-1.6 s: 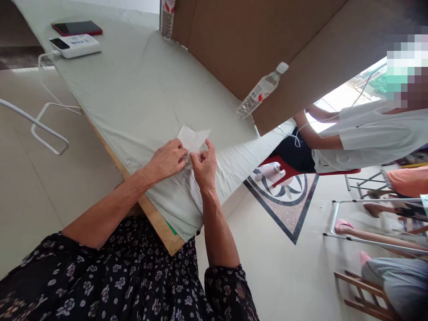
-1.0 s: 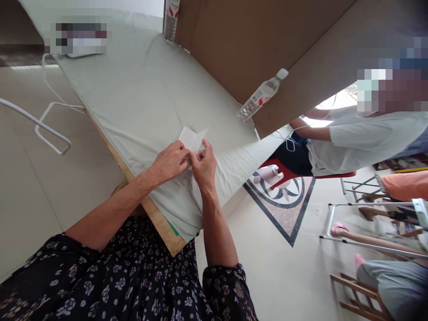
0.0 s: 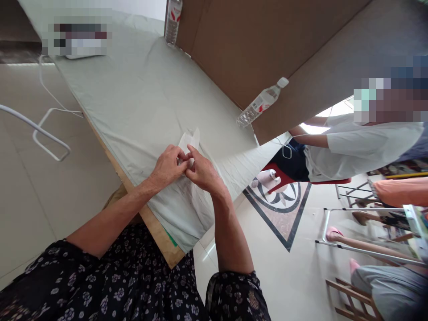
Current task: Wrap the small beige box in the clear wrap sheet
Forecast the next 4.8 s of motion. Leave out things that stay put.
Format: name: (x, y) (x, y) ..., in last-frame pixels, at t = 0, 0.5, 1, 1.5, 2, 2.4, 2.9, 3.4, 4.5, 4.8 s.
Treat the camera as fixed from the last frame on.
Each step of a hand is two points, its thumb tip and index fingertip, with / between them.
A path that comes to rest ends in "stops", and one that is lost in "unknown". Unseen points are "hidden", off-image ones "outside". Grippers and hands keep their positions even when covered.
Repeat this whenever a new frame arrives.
clear bubble wrap sheet: (189, 146) (190, 148) (190, 149) (191, 152) (187, 170) (185, 163) stops
left hand: (185, 162)/(183, 161) (183, 163)/(191, 157) (183, 163)/(188, 161) (182, 163)/(185, 155) (186, 163)/(183, 159) (181, 171)/(183, 155) (183, 172)/(184, 147) (183, 173)/(185, 145) (185, 165)/(181, 143) (185, 166)/(182, 142)
right hand: (187, 169)/(183, 146) (195, 159)/(190, 145) (187, 146)/(192, 143) (188, 147)/(186, 152) (185, 176)/(182, 163) (188, 161)/(187, 162) (199, 161)/(195, 159) (188, 161)/(181, 158) (193, 161)/(199, 149) (188, 166)/(191, 159)

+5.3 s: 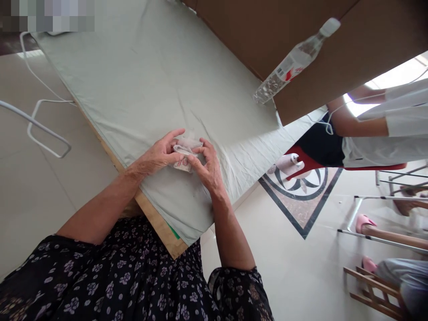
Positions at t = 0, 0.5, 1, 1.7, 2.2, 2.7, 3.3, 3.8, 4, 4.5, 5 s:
left hand: (185, 156)/(185, 130) (186, 154)/(184, 128) (186, 153)/(184, 128) (182, 146)/(186, 132) (181, 152)/(183, 133) (172, 139)/(172, 130) (174, 141)/(176, 134) (174, 141)/(177, 135) (174, 141)/(177, 134) (172, 138)/(175, 134) (171, 138)/(175, 133)
right hand: (187, 155)/(190, 152) (189, 154)/(198, 133) (189, 149)/(193, 136) (185, 167)/(181, 158) (201, 162)/(202, 154) (210, 157)/(210, 153) stops

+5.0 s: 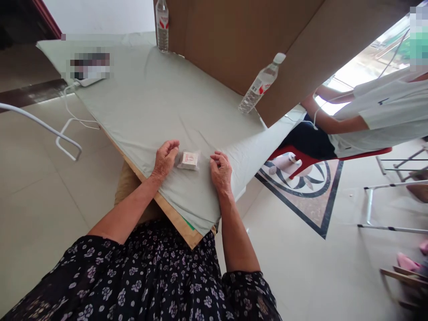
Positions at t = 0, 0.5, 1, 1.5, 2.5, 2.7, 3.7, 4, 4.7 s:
small beige box: (189, 160) (189, 160) (189, 160) (190, 160) (187, 155) (193, 145) (197, 153) stops
clear bubble wrap sheet: (189, 160) (189, 160) (189, 160) (191, 160) (187, 155) (192, 145) (197, 145) (197, 145) (200, 142)
left hand: (177, 148)/(180, 144) (177, 148)/(179, 144) (177, 149)/(177, 144) (187, 167)/(188, 142) (191, 165)/(188, 142) (194, 156)/(195, 132) (193, 148)/(193, 141) (189, 147)/(192, 139) (191, 151)/(185, 151)
right hand: (211, 160)/(208, 158) (212, 161)/(209, 159) (204, 161)/(208, 149) (189, 166)/(197, 146) (194, 151)/(191, 154) (200, 135)/(197, 139) (219, 115)/(216, 121) (196, 140)/(200, 143) (209, 139)/(207, 141)

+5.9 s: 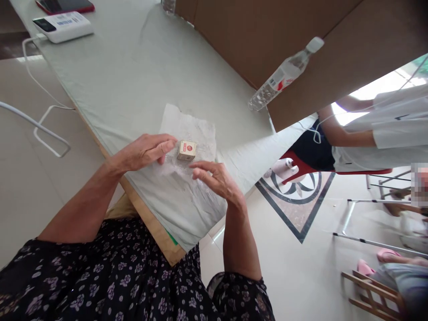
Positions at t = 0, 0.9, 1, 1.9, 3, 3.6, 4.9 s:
small beige box: (187, 151) (237, 154) (237, 152) (237, 152) (237, 152) (200, 150) (186, 153)
right hand: (192, 169)/(187, 170) (232, 157)/(244, 146) (234, 157)/(249, 145) (198, 142)/(201, 132) (208, 153)/(212, 140) (198, 157)/(204, 137) (186, 160)/(191, 140)

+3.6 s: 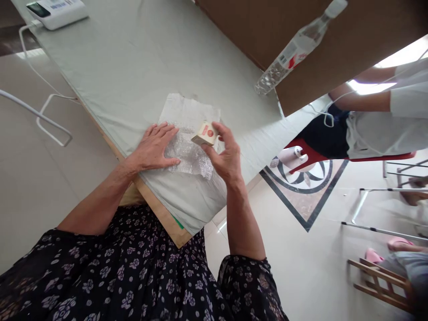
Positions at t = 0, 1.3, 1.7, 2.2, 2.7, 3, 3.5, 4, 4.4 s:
small beige box: (205, 136) (190, 140) (190, 141) (190, 141) (190, 141) (192, 139) (192, 142) (192, 145) (188, 146)
clear bubble wrap sheet: (189, 136) (190, 134) (190, 134) (190, 136) (191, 128) (191, 123) (193, 125) (194, 129) (195, 129)
left hand: (179, 160)/(179, 129) (178, 160)/(180, 130) (178, 161)/(180, 130) (176, 163)/(177, 130) (179, 160)/(182, 152) (189, 137)/(185, 139) (191, 137)/(184, 141) (189, 139)/(186, 137) (183, 137)/(183, 130)
right hand: (203, 145)/(209, 123) (191, 149)/(196, 127) (192, 149)/(196, 127) (196, 159)/(200, 138) (198, 153)/(194, 156) (199, 135)/(200, 140) (197, 137)/(197, 141) (200, 137)/(201, 134) (190, 147)/(184, 148)

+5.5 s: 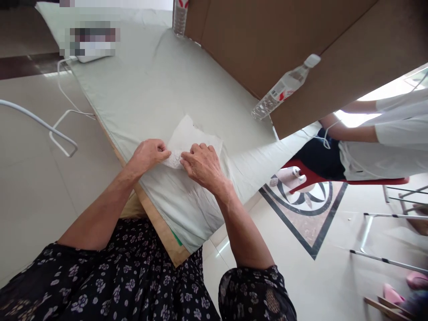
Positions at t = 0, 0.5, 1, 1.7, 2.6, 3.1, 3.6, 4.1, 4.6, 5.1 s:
clear bubble wrap sheet: (190, 144) (203, 147) (207, 152) (204, 151) (204, 151) (204, 148) (198, 144) (198, 148) stops
left hand: (170, 152)/(163, 156) (190, 157)/(190, 159) (190, 163)/(194, 163) (190, 163)/(197, 161) (190, 162)/(197, 160) (192, 163)/(197, 163) (191, 164)/(197, 144) (194, 161)/(191, 155) (193, 160)/(196, 147) (194, 161)/(198, 154)
right hand: (181, 159)/(184, 162) (188, 168)/(190, 145) (221, 170)/(224, 161) (210, 162)/(222, 155) (210, 160)/(224, 152) (204, 158)/(217, 142) (195, 158)/(194, 143) (208, 151)/(205, 139) (201, 150)/(193, 142) (200, 142)/(206, 136)

